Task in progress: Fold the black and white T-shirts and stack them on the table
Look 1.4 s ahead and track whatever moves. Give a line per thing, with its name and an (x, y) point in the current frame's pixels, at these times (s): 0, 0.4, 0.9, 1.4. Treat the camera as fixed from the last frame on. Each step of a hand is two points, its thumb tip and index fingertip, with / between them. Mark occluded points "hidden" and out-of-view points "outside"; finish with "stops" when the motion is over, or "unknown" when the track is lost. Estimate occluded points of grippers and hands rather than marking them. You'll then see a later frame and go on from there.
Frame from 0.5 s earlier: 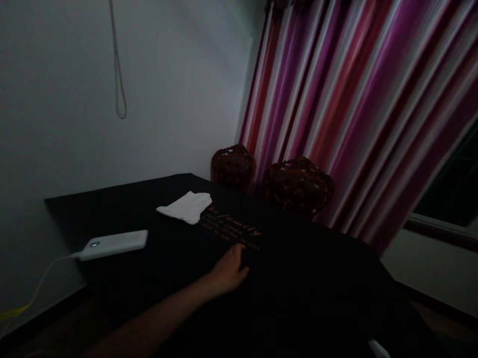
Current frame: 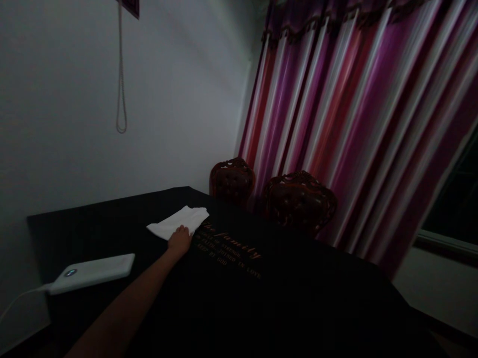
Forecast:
white T-shirt: (179, 222) (222, 278) outside outside
left hand: (194, 236)/(190, 231) (201, 291)/(207, 288) outside outside

